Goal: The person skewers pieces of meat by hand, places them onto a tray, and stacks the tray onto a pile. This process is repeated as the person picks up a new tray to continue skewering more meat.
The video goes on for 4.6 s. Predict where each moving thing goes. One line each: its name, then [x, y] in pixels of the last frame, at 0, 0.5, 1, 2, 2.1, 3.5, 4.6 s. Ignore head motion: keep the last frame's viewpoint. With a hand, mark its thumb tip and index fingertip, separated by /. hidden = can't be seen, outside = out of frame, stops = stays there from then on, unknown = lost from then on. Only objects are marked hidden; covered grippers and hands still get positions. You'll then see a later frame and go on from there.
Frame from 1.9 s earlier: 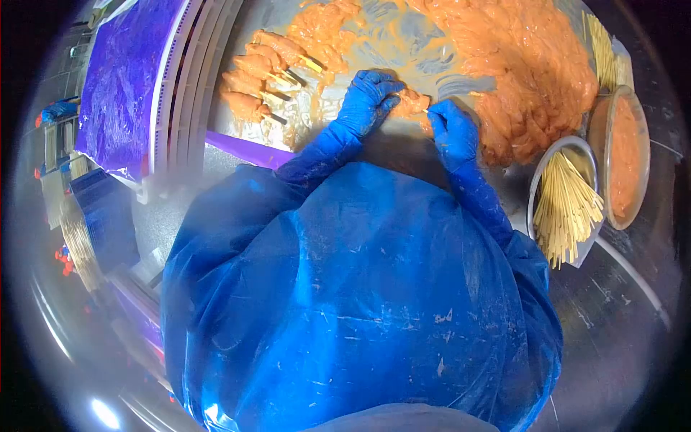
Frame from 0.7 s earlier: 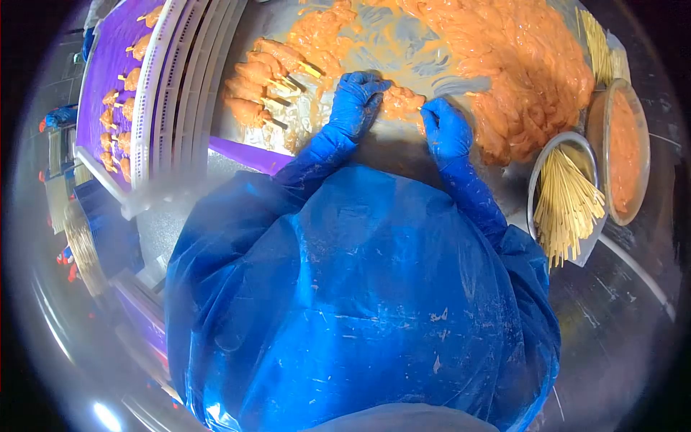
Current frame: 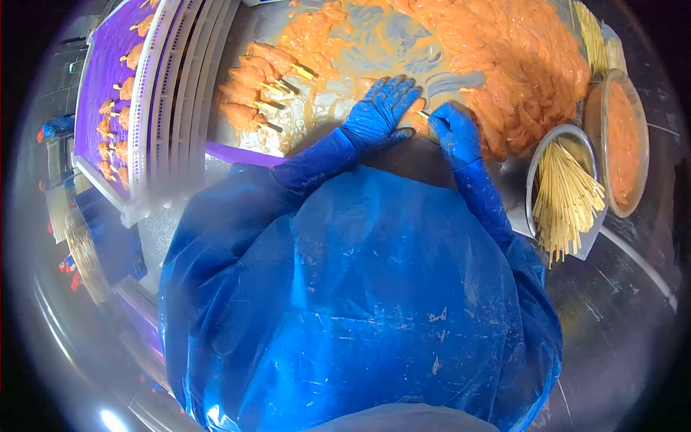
white tray with purple liner and meat skewers: [113, 97] [113, 97] [113, 97] [113, 97] [113, 97] [113, 97] [96, 115]
orange meat skewer: [417, 109] [402, 104] [418, 111] [395, 95] [398, 92] [204, 99] [204, 99]
left hand: [414, 128]/[419, 88] [399, 117]/[390, 72] [413, 132]/[411, 86] [375, 151]/[373, 123] [377, 149]/[374, 122] [159, 223]/[139, 200] [80, 162]/[84, 154]
right hand: [434, 120]/[436, 121] [437, 123]/[436, 119] [439, 123]/[439, 118] [432, 119]/[437, 116] [432, 116]/[438, 112] [467, 99]/[472, 91] [111, 99]/[128, 92]

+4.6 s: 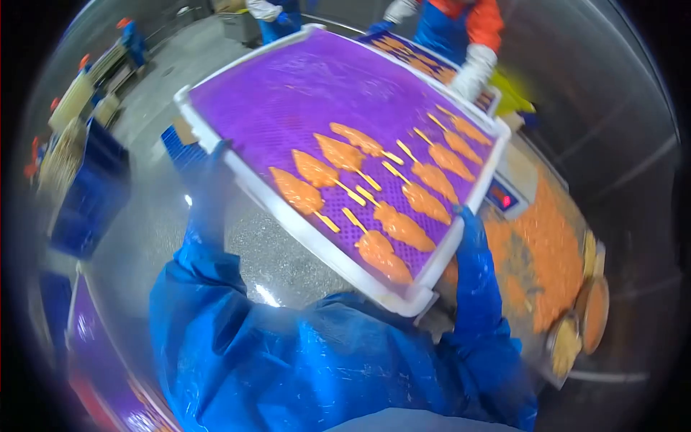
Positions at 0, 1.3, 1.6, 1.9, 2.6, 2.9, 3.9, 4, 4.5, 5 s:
white tray with purple liner and meat skewers: [340, 146] [432, 229] [481, 216] [530, 241] [503, 214] stops
orange meat skewer: [345, 212] [345, 212] [345, 212] [345, 212] [345, 212] [345, 212] [346, 212] [349, 207] [296, 86] [245, 123]
orange meat skewer: [461, 246] [461, 246] [461, 246] [461, 246] [461, 246] [461, 246] [272, 168] [267, 155] [191, 129] [211, 157]
left hand: [225, 143]/[229, 140] [329, 148]/[344, 145] [426, 161]/[436, 164] [504, 193]/[509, 196] [368, 210]/[381, 212] [249, 199]/[259, 202] [260, 170]/[264, 171] [253, 167]/[254, 170] [159, 146]/[164, 145] [187, 132]/[190, 131]

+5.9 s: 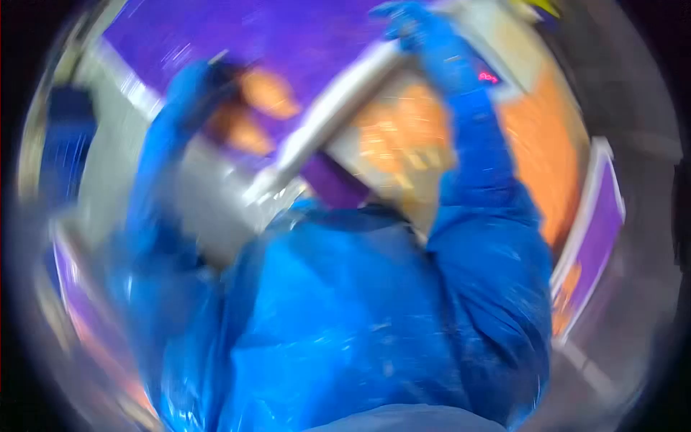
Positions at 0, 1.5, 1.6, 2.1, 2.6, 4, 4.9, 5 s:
orange meat skewer: [391, 130] hidden hidden [344, 89] [362, 111] [291, 91] stops
orange meat skewer: [432, 119] [436, 131] [464, 131] [395, 50] [393, 82] [317, 64] stops
orange meat skewer: [378, 148] [378, 148] [378, 148] [378, 148] [378, 148] [436, 139] [349, 43] [346, 44]
orange meat skewer: [416, 121] [416, 121] [416, 121] [416, 121] [416, 121] [477, 108] [390, 15] [390, 15]
left hand: [238, 82]/[238, 75] [427, 175]/[430, 169] [439, 158]/[444, 152] [280, 19]/[289, 20] [306, 53]/[305, 56] [449, 127]/[450, 119] [312, 2]/[312, 3] [311, 0]/[310, 0]
right hand: [391, 18]/[377, 13] [473, 156]/[468, 154] [496, 144]/[493, 141] outside [341, 28]/[346, 34] [530, 121]/[522, 116] outside outside

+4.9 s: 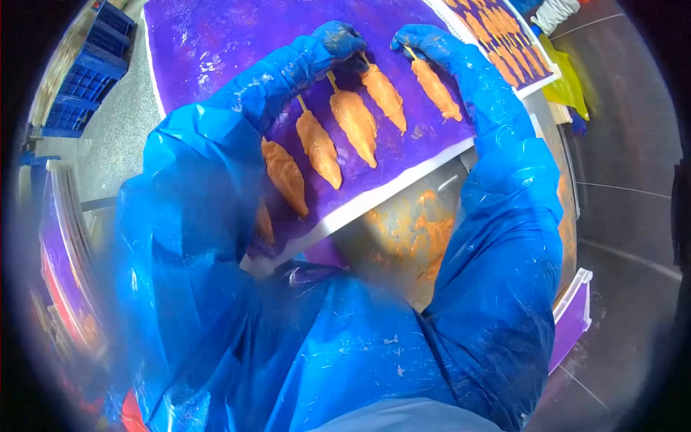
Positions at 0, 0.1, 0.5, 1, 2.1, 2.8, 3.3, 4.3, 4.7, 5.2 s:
orange meat skewer: [383, 95] [382, 95] [386, 99] [397, 104] [324, 42] stops
orange meat skewer: [435, 89] [435, 90] [430, 87] [364, 40] stops
strip of orange marinated meat: hidden hidden hidden hidden hidden [428, 265] [423, 232] [402, 239] [402, 230] [399, 237]
left hand: [365, 46]/[365, 46] [366, 45]/[364, 43] [363, 86]/[394, 73] [399, 83]/[404, 91] [435, 301]/[462, 303] [413, 240]/[428, 240] [424, 233]/[431, 225] [392, 235]/[407, 230] [377, 235]/[387, 238] [394, 232]/[403, 234]
right hand: [393, 38]/[390, 45] [399, 36]/[396, 41] [431, 98]/[449, 80] [524, 207]/[523, 192] [450, 340]/[462, 340] [461, 333]/[464, 331] [467, 341]/[476, 339] [432, 268]/[436, 263] [433, 267]/[431, 264] [415, 285]/[414, 280]

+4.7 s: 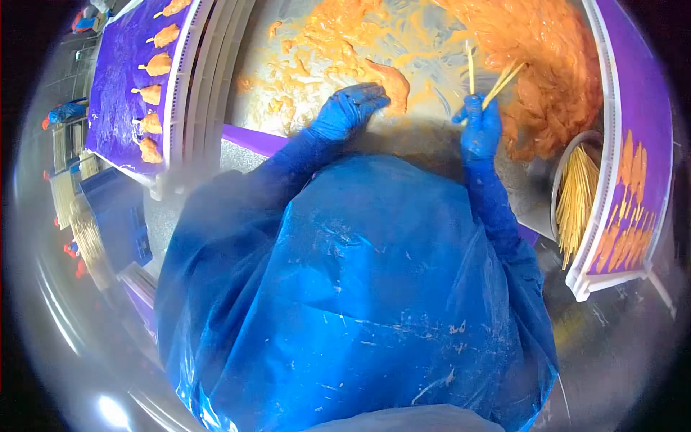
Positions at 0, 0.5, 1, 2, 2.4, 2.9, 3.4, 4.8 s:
strip of orange marinated meat: [393, 84] [396, 93] [412, 100] [430, 107] [432, 108] [429, 111] stops
small bunch of bamboo sticks: [488, 89] [473, 107] [467, 142] [472, 131] [474, 127] [464, 129] [457, 120] [453, 112]
left hand: [371, 110]/[384, 104] [386, 93]/[396, 85] [376, 95]/[386, 76] [422, 111]/[429, 97] [421, 117]/[430, 103] [419, 113]/[427, 103] [423, 117]/[432, 108] [412, 112]/[419, 97]
right hand: [469, 98]/[466, 97] [463, 135]/[460, 130] [479, 168]/[483, 164] [476, 161]/[482, 160] [477, 154]/[481, 156] [470, 155]/[476, 156] [467, 147]/[470, 148] [464, 136]/[466, 140]

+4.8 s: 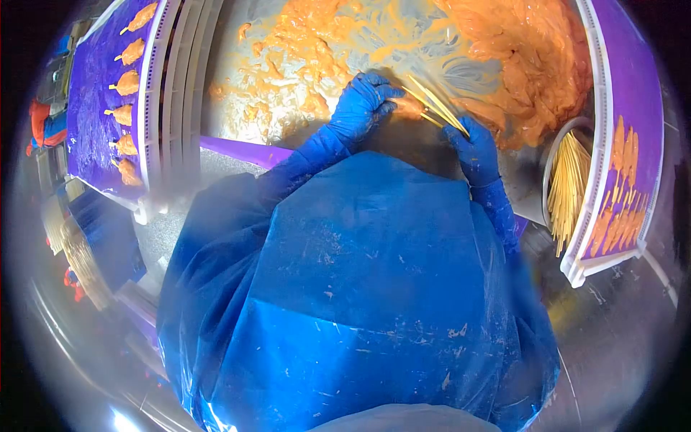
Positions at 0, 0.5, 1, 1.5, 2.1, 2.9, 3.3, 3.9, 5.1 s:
strip of orange marinated meat: [407, 107] [402, 102] [402, 103] [402, 103] [397, 97] [398, 95] [412, 109] [405, 100] [402, 94]
small bunch of bamboo sticks: [436, 105] [428, 99] [424, 96] [413, 90] [450, 104] [435, 93] [431, 90] [431, 88] [447, 87]
left hand: [394, 108]/[401, 92] [393, 101]/[397, 85] [386, 97]/[392, 87] [388, 100]/[392, 90] [375, 90]/[381, 81] [387, 112]/[398, 75] [404, 132]/[418, 89] [413, 120]/[420, 73] [390, 89]/[406, 70]
right hand: [449, 129]/[452, 133] [440, 123]/[446, 127] [437, 121]/[443, 125] [425, 112]/[433, 115] [446, 135]/[446, 135] [436, 122]/[438, 121] [434, 122]/[437, 120] [434, 121]/[437, 119] [440, 128]/[436, 123]

